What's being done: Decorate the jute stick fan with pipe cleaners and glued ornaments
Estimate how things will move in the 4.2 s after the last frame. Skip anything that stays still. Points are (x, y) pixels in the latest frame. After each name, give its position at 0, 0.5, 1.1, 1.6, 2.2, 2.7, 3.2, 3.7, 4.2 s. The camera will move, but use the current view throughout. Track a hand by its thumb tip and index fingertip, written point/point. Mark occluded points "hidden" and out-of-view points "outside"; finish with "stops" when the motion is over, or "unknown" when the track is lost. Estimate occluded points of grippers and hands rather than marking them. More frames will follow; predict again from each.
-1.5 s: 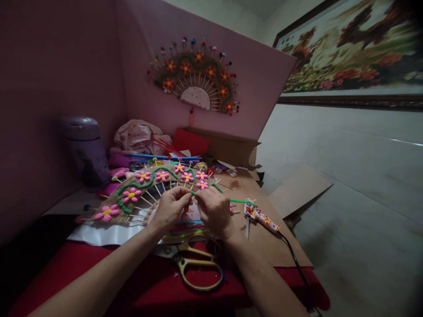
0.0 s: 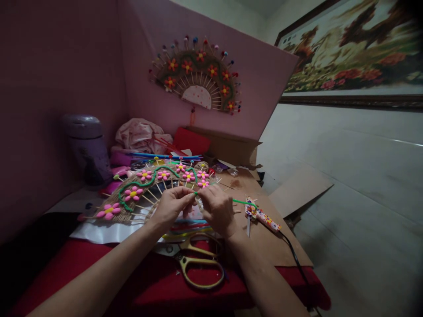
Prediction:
green pipe cleaner: (233, 200) (232, 201) (234, 199) (231, 202) (235, 196) (235, 195) (233, 200) (237, 210) (235, 206)

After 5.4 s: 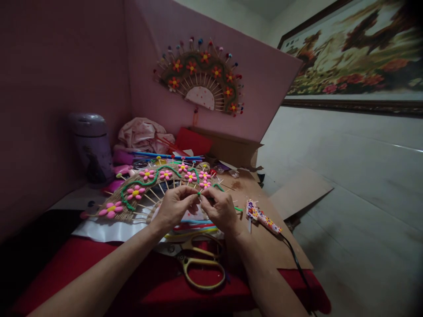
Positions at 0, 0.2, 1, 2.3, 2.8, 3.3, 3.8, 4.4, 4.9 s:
right hand: (203, 198)/(201, 201) (204, 198)/(201, 201) (201, 203)/(198, 205) (203, 199)/(201, 203) (203, 198)/(202, 203) (202, 199)/(204, 206) (205, 196)/(203, 201) (201, 196)/(198, 189) (203, 196)/(199, 194)

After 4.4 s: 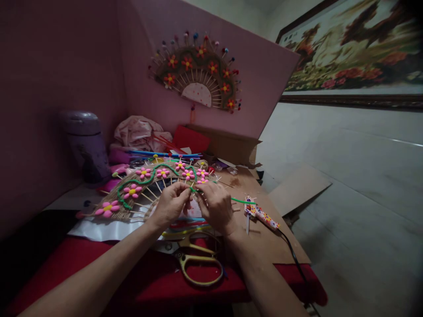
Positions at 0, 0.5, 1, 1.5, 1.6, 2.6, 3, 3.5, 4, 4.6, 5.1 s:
green pipe cleaner: (233, 199) (234, 205) (232, 190) (233, 195) (234, 194) (199, 198) (196, 191) (234, 198) (196, 198) (233, 201) (234, 201)
left hand: (193, 188)/(191, 193) (196, 189)/(194, 193) (198, 192)/(194, 194) (199, 192)/(193, 196) (199, 193)/(192, 196) (199, 199)/(195, 200) (198, 192)/(194, 195) (193, 196)/(196, 197) (193, 201)/(196, 202) (190, 205)/(192, 211) (192, 204)/(192, 211)
right hand: (198, 194)/(195, 187) (200, 193)/(196, 192) (202, 193)/(198, 193) (203, 194)/(199, 195) (204, 195)/(199, 195) (202, 195)/(200, 197) (198, 196)/(197, 198) (199, 196)/(197, 197) (200, 201)/(199, 204) (199, 204)/(199, 207) (199, 206)/(197, 207)

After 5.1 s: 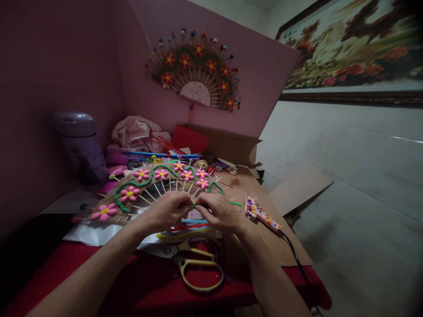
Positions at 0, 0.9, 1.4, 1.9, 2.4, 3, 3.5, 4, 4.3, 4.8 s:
green pipe cleaner: (234, 203) (248, 177) (301, 169) (300, 172) (198, 193) (231, 200) (194, 199) (195, 197) (231, 195) (232, 197)
left hand: (190, 206)/(191, 214) (195, 204)/(197, 207) (194, 205)/(197, 208) (194, 204)/(194, 209) (195, 199)/(200, 196) (196, 199)/(193, 206) (196, 199)/(192, 205) (194, 199)/(192, 206) (197, 198)/(194, 202) (193, 196)/(189, 198)
right hand: (198, 208)/(196, 209) (249, 179)/(247, 181) (292, 168)/(291, 169) (301, 173)/(298, 174) (201, 196)/(199, 197) (199, 201)/(195, 204) (198, 201)/(199, 207) (198, 200)/(200, 205) (199, 199)/(197, 202) (199, 199)/(196, 199)

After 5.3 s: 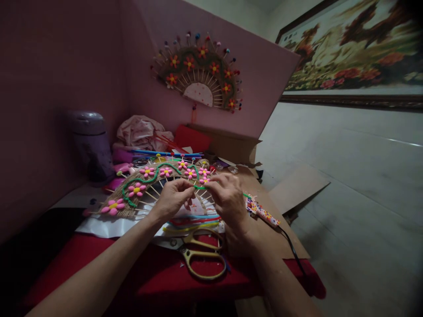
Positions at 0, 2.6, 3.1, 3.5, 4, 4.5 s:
green pipe cleaner: (202, 188) (197, 172) (212, 171) (230, 188) (210, 172) (200, 159)
gold-handled scissors: (187, 247) (187, 247) (187, 247) (187, 247) (187, 248) (214, 234)
left hand: (199, 189)/(195, 192) (180, 183)/(181, 184) (190, 182)/(188, 186) (191, 185)/(190, 190) (183, 179)/(182, 182) (174, 170)/(170, 173)

